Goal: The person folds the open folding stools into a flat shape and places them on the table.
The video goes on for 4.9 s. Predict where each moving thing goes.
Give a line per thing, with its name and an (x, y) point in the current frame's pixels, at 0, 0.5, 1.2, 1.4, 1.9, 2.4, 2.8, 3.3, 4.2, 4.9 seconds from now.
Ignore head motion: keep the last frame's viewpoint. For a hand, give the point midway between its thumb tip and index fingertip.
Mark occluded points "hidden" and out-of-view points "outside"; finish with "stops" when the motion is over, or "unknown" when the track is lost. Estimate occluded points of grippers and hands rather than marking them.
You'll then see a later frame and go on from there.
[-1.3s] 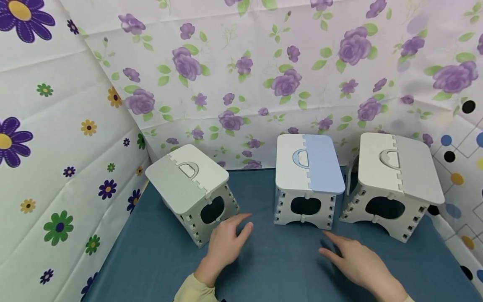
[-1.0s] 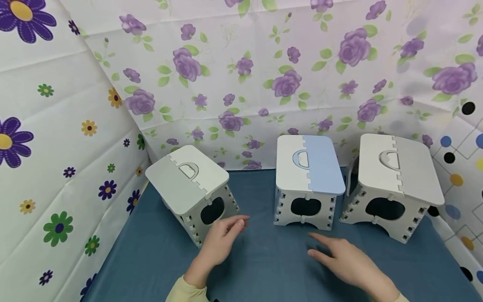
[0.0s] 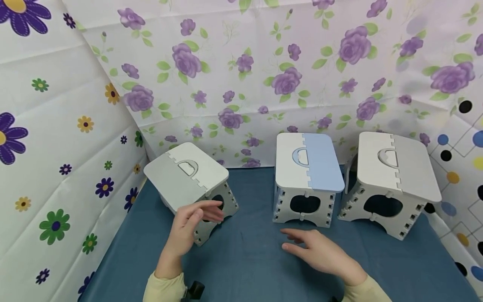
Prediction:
left hand: (211, 204) (190, 204) (150, 196) (139, 196) (135, 192) (146, 191) (155, 192) (158, 192) (160, 194) (163, 196)
right hand: (277, 236) (263, 235) (257, 234) (255, 234) (254, 236) stops

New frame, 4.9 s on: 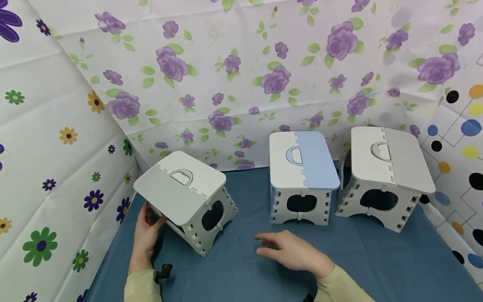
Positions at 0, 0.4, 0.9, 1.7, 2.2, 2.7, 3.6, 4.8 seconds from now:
pale green and white folding stool: (186, 200) (186, 200) (185, 201) (185, 204) (185, 207) (185, 208) (186, 207) (197, 196)
left hand: (156, 205) (154, 201) (152, 202) (155, 207) (160, 214) (160, 215) (164, 221) (178, 214)
right hand: (251, 242) (252, 241) (251, 242) (252, 242) (254, 240) (254, 240) (254, 231) (232, 211)

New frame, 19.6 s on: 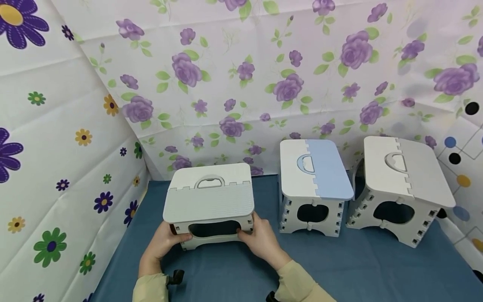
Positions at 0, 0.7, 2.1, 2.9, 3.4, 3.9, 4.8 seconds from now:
left hand: (190, 220) (191, 225) (186, 216) (187, 211) (188, 211) (187, 211) (185, 217)
right hand: (237, 220) (236, 217) (240, 207) (231, 205) (229, 210) (230, 210) (234, 208)

